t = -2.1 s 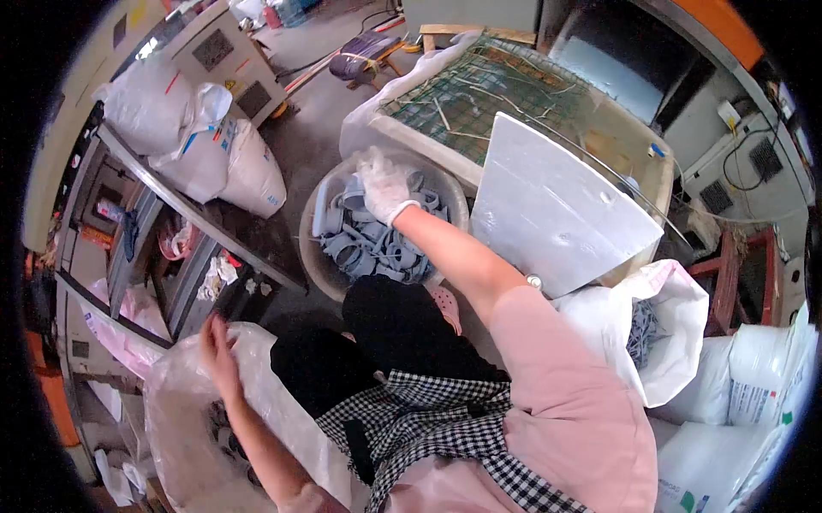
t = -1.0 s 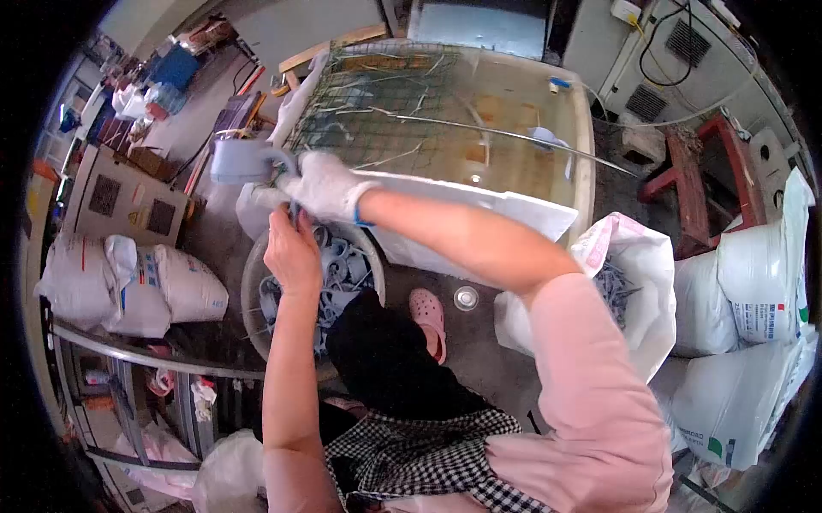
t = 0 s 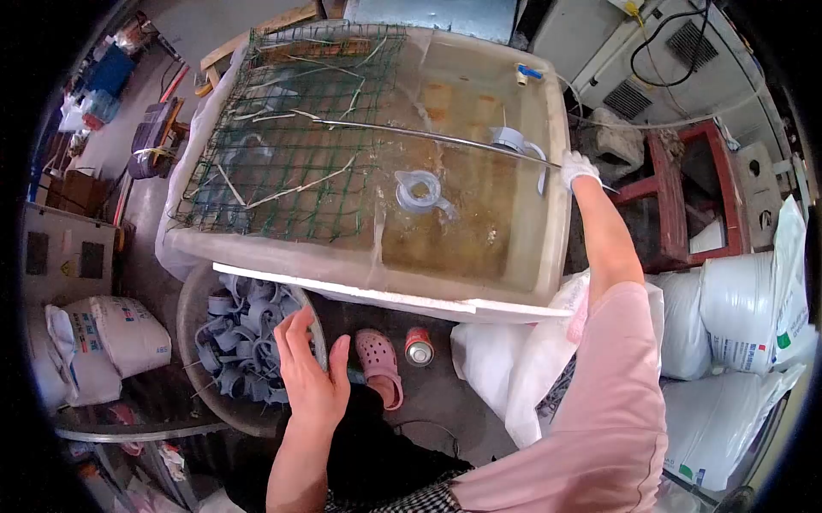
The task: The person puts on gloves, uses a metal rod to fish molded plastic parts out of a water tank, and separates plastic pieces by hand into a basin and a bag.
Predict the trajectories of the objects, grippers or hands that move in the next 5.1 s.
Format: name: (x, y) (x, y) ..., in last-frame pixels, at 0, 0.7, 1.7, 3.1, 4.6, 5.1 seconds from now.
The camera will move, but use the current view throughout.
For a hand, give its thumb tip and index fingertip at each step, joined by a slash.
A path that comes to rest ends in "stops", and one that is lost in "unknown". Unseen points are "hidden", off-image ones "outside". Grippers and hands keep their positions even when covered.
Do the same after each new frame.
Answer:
long metal rod: (469, 142) (593, 189) (541, 249) (714, 262) (691, 297) (608, 269)
gray plastic ring with handle: (510, 141) (510, 141) (510, 141) (509, 152) (436, 214) (402, 196)
left hand: (335, 338)/(308, 308) (325, 339)/(299, 320) (312, 348)/(287, 335) (319, 358)/(297, 348) (326, 362)/(305, 350) (330, 357)/(306, 343)
right hand: (567, 166)/(566, 158) (676, 256)/(674, 226) (578, 268)/(575, 249) (727, 274)/(723, 257) (721, 320)/(718, 310) (648, 296)/(641, 290)

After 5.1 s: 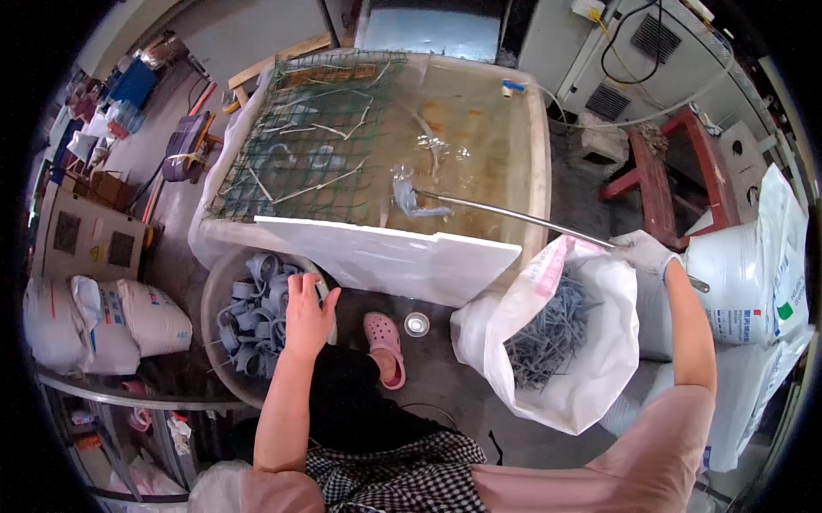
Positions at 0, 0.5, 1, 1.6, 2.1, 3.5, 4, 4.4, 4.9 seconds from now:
long metal rod: (569, 231) (495, 193) (454, 181) (539, 155) (435, 176) hidden hidden hidden hidden
gray plastic ring with handle: hidden hidden hidden hidden hidden (221, 352) (165, 366) (152, 367) (170, 365)
left hand: (334, 293)/(317, 280) (341, 288)/(321, 268) (340, 289)/(318, 274) (337, 293)/(318, 281) (237, 364)/(226, 363) (222, 380)/(212, 377) (199, 385)/(182, 378) (189, 396)/(190, 395) (203, 391)/(195, 389)
right hand: (613, 255)/(608, 252) (508, 202)/(510, 197) (469, 189)/(470, 179) (670, 206)/(665, 192) (529, 202)/(528, 193) (222, 336)/(220, 334) (175, 387)/(186, 378) (178, 411)/(170, 407) (182, 371)/(165, 349)

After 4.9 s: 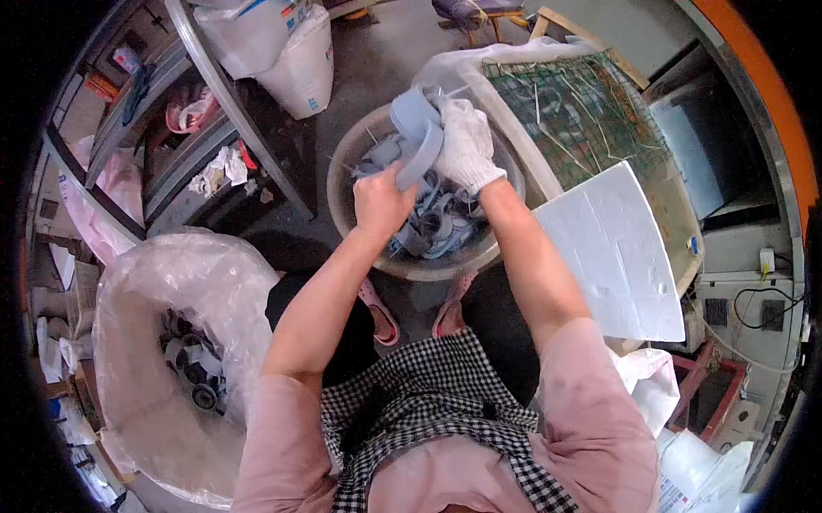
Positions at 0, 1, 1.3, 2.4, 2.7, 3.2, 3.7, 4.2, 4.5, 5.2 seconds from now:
gray plastic ring with handle: (415, 118) (394, 122) (371, 114) (370, 138) (379, 141) (356, 145) (216, 234) hidden hidden hidden
gray plastic ring with handle: hidden (471, 144) (460, 134) (421, 130) (426, 135) (406, 136) (221, 199) hidden hidden hidden
gray plastic ring with handle: hidden hidden hidden hidden hidden hidden (431, 226) (423, 143) (436, 127) (410, 132)
left hand: (413, 178)/(403, 167) (397, 145)/(390, 162) (388, 134)/(383, 156) (404, 154)/(402, 179) (409, 153)/(405, 180) (377, 133)/(385, 164) (173, 297)/(191, 309) (188, 304)/(169, 303) (420, 181)/(402, 161) (417, 162)/(399, 171)
right hand: (422, 139)/(435, 102) (463, 184)/(454, 172) (466, 131)/(468, 120) (425, 143)/(431, 115) (424, 151)/(438, 124) (439, 133)/(455, 97) (403, 242)/(406, 228) (434, 138)/(437, 134) (456, 120)/(446, 123) (419, 151)/(428, 128)

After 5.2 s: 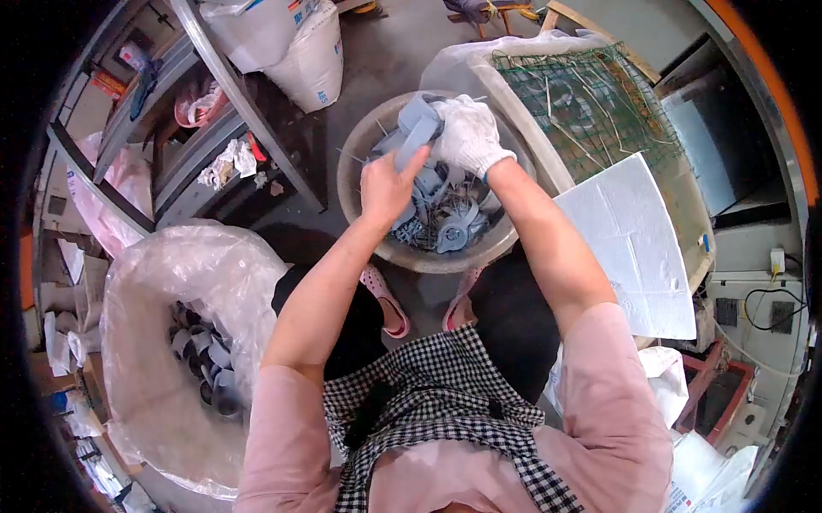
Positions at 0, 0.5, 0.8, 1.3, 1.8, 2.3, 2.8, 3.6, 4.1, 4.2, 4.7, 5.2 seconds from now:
long metal rod: hidden hidden hidden hidden hidden (655, 225) (646, 233) (706, 341) (695, 367) (696, 358) (697, 346) (686, 335)
gray plastic ring with handle: (419, 122) (439, 137) (441, 111) (455, 103) (713, 154) (666, 247) (639, 244) (639, 244) (641, 251) (634, 249) (628, 237) (610, 218)
left hand: (426, 151)/(408, 161) (447, 168)/(427, 175) (407, 132)/(412, 160) (424, 146)/(415, 148) (648, 197)/(655, 135) (640, 265)/(653, 244) (638, 273)/(649, 255) (627, 271)/(635, 258) (622, 269)/(630, 257) (623, 268)/(631, 256) (621, 264)/(628, 254) (634, 278)/(639, 270)
right hand: (429, 141)/(438, 118) (451, 161)/(459, 142) (469, 101)/(483, 74) (476, 92)/(480, 84) (726, 166)/(721, 152) (673, 251)/(672, 250) (665, 284)/(663, 282) (710, 393)/(712, 389) (698, 402)/(695, 402) (698, 383)/(696, 383) (703, 379)/(701, 379) (687, 355)/(683, 356)

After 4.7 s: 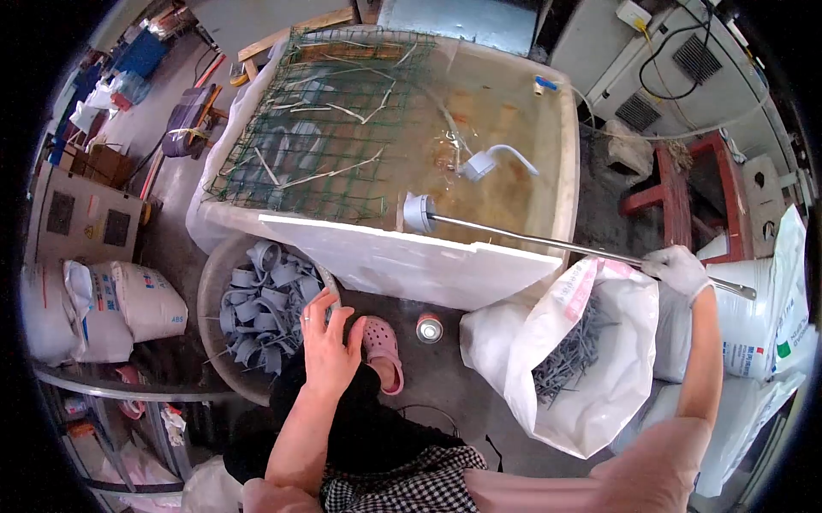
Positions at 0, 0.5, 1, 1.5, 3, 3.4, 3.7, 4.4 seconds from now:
long metal rod: (597, 253) (572, 251) (545, 224) (674, 298) (600, 191) (503, 173) hidden hidden
gray plastic ring with handle: (417, 213) (395, 206) hidden hidden hidden hidden hidden hidden
gray plastic ring with handle: (479, 165) (479, 165) (479, 165) (496, 184) hidden hidden hidden hidden
gray plastic ring with handle: hidden hidden hidden hidden hidden hidden (226, 372) (228, 347)
left hand: (360, 322)/(350, 312) (384, 322)/(375, 315) (383, 318)/(375, 313) (379, 327)/(372, 322) (367, 321)/(355, 319) (309, 344)/(296, 343) (222, 386)/(223, 394) (229, 365)/(227, 357)
right hand: (648, 270)/(649, 266) (600, 262)/(600, 260) (543, 230)/(545, 219) (706, 319)/(704, 313) (655, 204)/(659, 193) (601, 202)/(606, 196) (557, 208)/(558, 205) (297, 198)/(261, 171)

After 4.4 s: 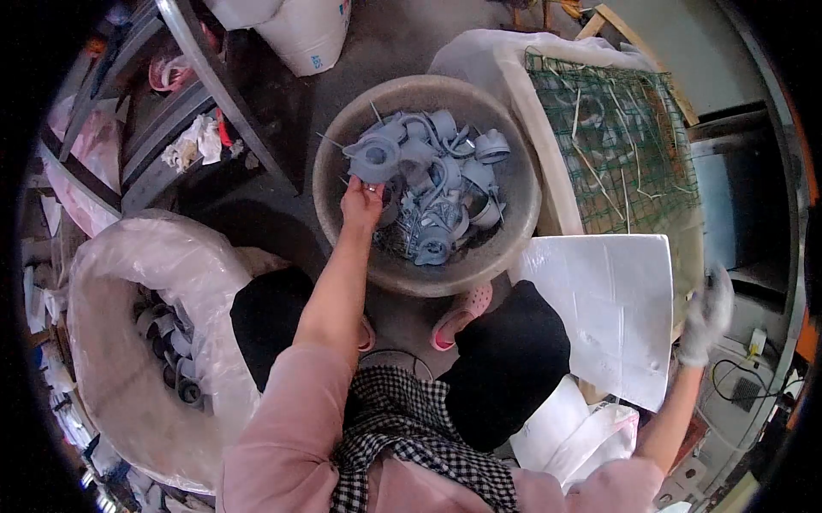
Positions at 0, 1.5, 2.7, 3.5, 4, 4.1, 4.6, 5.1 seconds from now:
long metal rod: hidden hidden hidden hidden (690, 349) (690, 349) (644, 291) (683, 412)
gray plastic ring with handle: (374, 159) (359, 139) (413, 145) (339, 110) (356, 112) (377, 114) (459, 155) (445, 164)
gray plastic ring with handle: hidden hidden (461, 166) (517, 97) (632, 245) (615, 278) stops
left hand: (353, 174)/(359, 164) (370, 146)/(368, 169) (388, 179)/(382, 201) (383, 145)/(395, 141) (367, 143)/(366, 158) (381, 143)/(378, 161) (434, 190)/(418, 200) (431, 198)/(408, 209)
right hand: (698, 290)/(716, 266) (453, 206)/(463, 196) (470, 198)/(459, 178) (630, 172)/(629, 159) (737, 330)/(737, 326) (707, 354)/(705, 352) (633, 361)/(633, 361) (667, 452)/(673, 446)

